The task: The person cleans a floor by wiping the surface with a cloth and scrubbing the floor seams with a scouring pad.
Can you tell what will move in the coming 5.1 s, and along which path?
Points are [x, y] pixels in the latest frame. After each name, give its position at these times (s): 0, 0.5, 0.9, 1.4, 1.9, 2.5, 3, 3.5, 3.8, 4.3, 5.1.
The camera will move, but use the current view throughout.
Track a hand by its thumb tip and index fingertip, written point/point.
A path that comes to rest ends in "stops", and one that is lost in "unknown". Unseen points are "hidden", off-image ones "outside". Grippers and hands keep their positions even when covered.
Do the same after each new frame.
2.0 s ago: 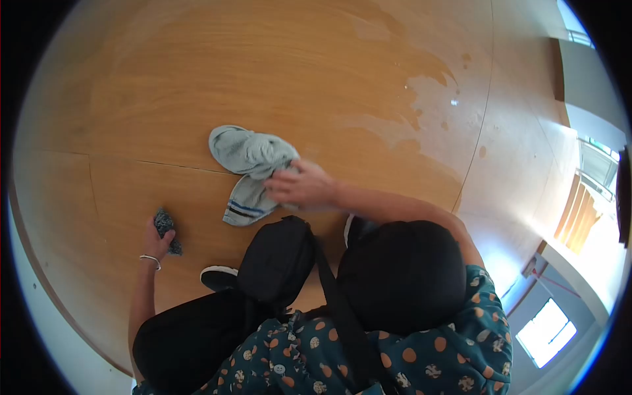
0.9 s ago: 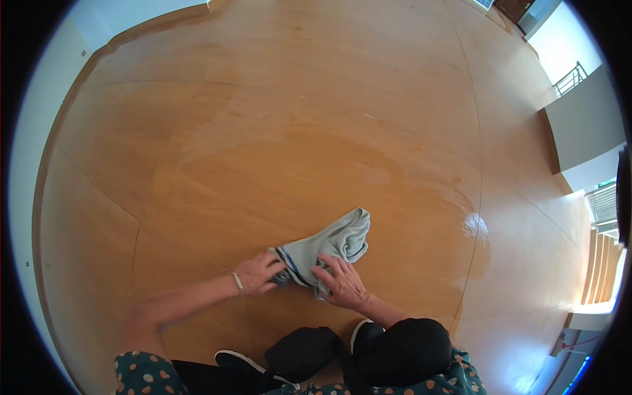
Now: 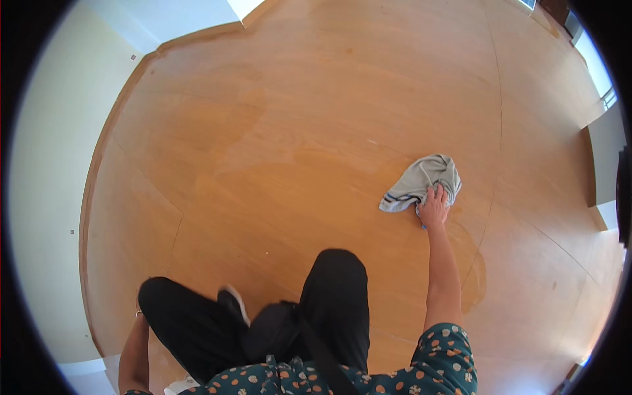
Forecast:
light grey cloth: [425, 184] [426, 187] [422, 187] [363, 177] [238, 143] [250, 143] [276, 149] [247, 136] [305, 138] [326, 174] [437, 302]
steel wool scouring pad: [230, 265] [204, 267] [208, 202] [297, 157] [296, 185] [296, 185] [296, 185] [296, 185] [296, 185] [312, 208] [331, 217]
left hand: [160, 291]/[153, 283] [203, 262]/[199, 264] [205, 195]/[199, 197] [303, 167]/[301, 157] [232, 137]/[243, 131] [265, 128]/[255, 129] [273, 150]/[277, 136] [252, 126]/[243, 122] [317, 141]/[315, 128] [304, 231]/[316, 209] [326, 225]/[334, 215]
right hand: [422, 205]/[430, 188] [428, 205]/[431, 187] [412, 204]/[417, 188] [347, 186]/[358, 173] [238, 171]/[233, 152] [314, 181]/[319, 175] [339, 165]/[348, 161] [342, 184]/[354, 177] [335, 167]/[350, 157] [312, 177]/[303, 164] [458, 282]/[471, 277]

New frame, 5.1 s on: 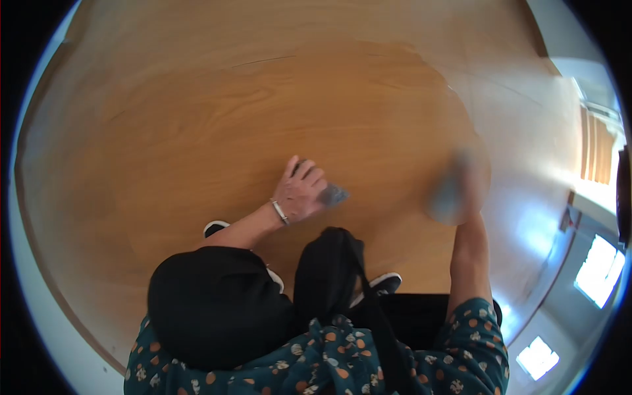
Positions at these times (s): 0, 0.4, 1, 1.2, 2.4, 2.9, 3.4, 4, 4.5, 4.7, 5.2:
light grey cloth: [450, 193] [362, 145] [300, 153] stops
steel wool scouring pad: [329, 194] [156, 171] [117, 174] [119, 179] [113, 197] [116, 194] [114, 193] [114, 157] [120, 120] [149, 115] [187, 109]
left hand: [321, 199]/[323, 183] [158, 166]/[158, 170] [116, 172]/[114, 168] [120, 175]/[117, 170] [107, 187]/[103, 186] [116, 191]/[112, 182] [112, 187]/[107, 182] [111, 147]/[108, 143] [123, 115]/[123, 113] [150, 113]/[149, 109] [189, 107]/[191, 104]
right hand: [462, 166]/[471, 157] [358, 150]/[344, 125] [295, 169]/[270, 151] [295, 168]/[270, 150] [298, 170]/[275, 151] unknown

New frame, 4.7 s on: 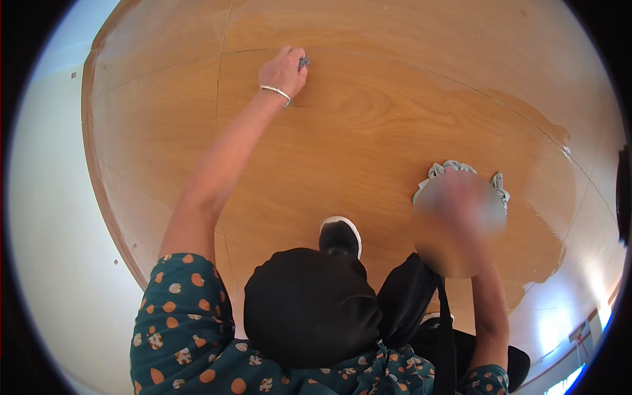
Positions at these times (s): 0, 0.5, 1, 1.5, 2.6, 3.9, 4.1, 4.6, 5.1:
light grey cloth: [460, 194] [461, 196] [468, 195] [473, 197] [554, 196] [559, 239] [535, 255] [575, 192] [555, 279]
steel wool scouring pad: [300, 69] [364, 90] [386, 109] [361, 75] [345, 135] [333, 139] [353, 164] [401, 181] [399, 173]
left hand: [299, 66]/[299, 61] [363, 87]/[364, 84] [384, 107]/[387, 102] [368, 71]/[363, 62] [347, 130]/[346, 121] [344, 132]/[341, 117] [366, 161]/[369, 141] [397, 178]/[416, 158] [400, 169]/[415, 149]
right hand: [444, 201]/[440, 178] [443, 202]/[441, 178] [444, 202]/[445, 179] [443, 204]/[447, 181] [559, 177]/[568, 173] [561, 232]/[575, 226] [525, 256]/[539, 238] [581, 177]/[585, 163] [559, 275]/[569, 269]

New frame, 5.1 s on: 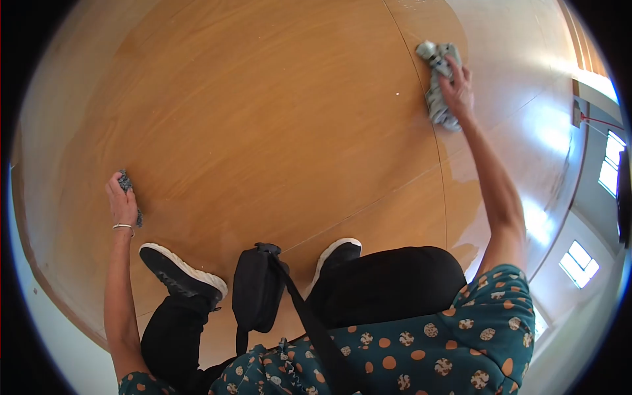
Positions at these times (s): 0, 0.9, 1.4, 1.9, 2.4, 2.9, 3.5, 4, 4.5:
light grey cloth: [441, 85] [440, 92] [374, 87] [374, 84] [376, 85] [378, 84] stops
steel wool scouring pad: [128, 195] [125, 192] [92, 180] [93, 172] [96, 179] [79, 185] [211, 28] [209, 53] [194, 58]
left hand: [127, 191]/[121, 173] [122, 187]/[109, 178] [85, 167]/[83, 167] [84, 162]/[81, 157] [89, 167]/[87, 163] [71, 147]/[69, 148] [205, 22]/[213, 14] [210, 39]/[216, 29] [191, 51]/[202, 42]
right hand: [442, 76]/[447, 57] [443, 81]/[451, 64] [383, 94]/[371, 62] [384, 94]/[373, 63] [387, 93]/[377, 63] [389, 93]/[381, 63] [383, 97]/[376, 65] stops

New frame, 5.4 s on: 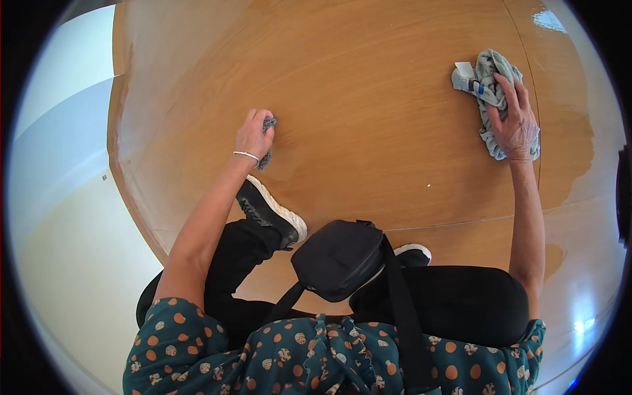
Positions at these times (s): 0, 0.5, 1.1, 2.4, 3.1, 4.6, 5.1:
light grey cloth: [496, 99] [492, 99] [491, 100] [537, 216] [446, 179] [426, 115] [575, 177]
steel wool scouring pad: [267, 138] [319, 140] [330, 108] [464, 164] [380, 115] [365, 111] [375, 112]
left hand: [267, 128]/[270, 117] [318, 137]/[327, 129] [323, 113]/[333, 106] [464, 156]/[468, 159] [367, 119]/[392, 115] [360, 121]/[378, 100] [364, 118]/[385, 102]
right hand: [496, 106]/[497, 75] [496, 105]/[496, 76] [497, 101]/[497, 73] [559, 206]/[568, 191] [443, 166]/[442, 151] [415, 132]/[414, 112] [570, 180]/[584, 170]

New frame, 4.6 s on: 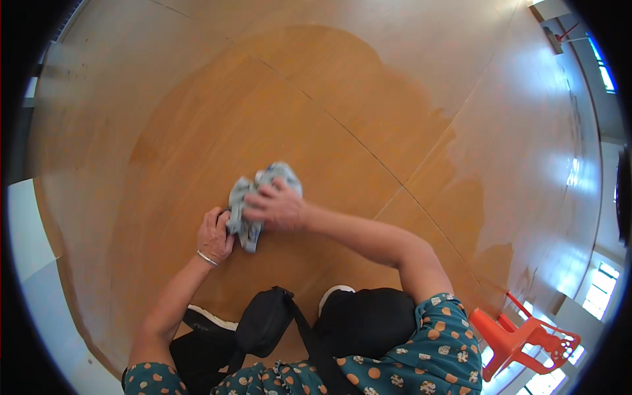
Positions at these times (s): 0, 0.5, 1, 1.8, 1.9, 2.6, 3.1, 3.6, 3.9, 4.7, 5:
light grey cloth: [260, 202] [409, 135] [407, 95] [405, 81] stops
steel wool scouring pad: [226, 225] [233, 222] [255, 55] [235, 53] [253, 26] [311, 12] [311, 7] [312, 11] [286, 41] [215, 36] [181, 58]
left hand: [229, 233]/[229, 213] [229, 230]/[233, 211] [256, 41]/[294, 13] [233, 49]/[243, 46] [250, 23]/[259, 19] [308, 5]/[318, 6] [309, 1]/[317, 2] [309, 5]/[317, 6] [285, 35]/[293, 35] [209, 43]/[221, 24] [180, 66]/[185, 43]
right hand: [263, 218]/[248, 208] [408, 142]/[411, 122] [400, 88]/[409, 75] [401, 80]/[410, 65] stops

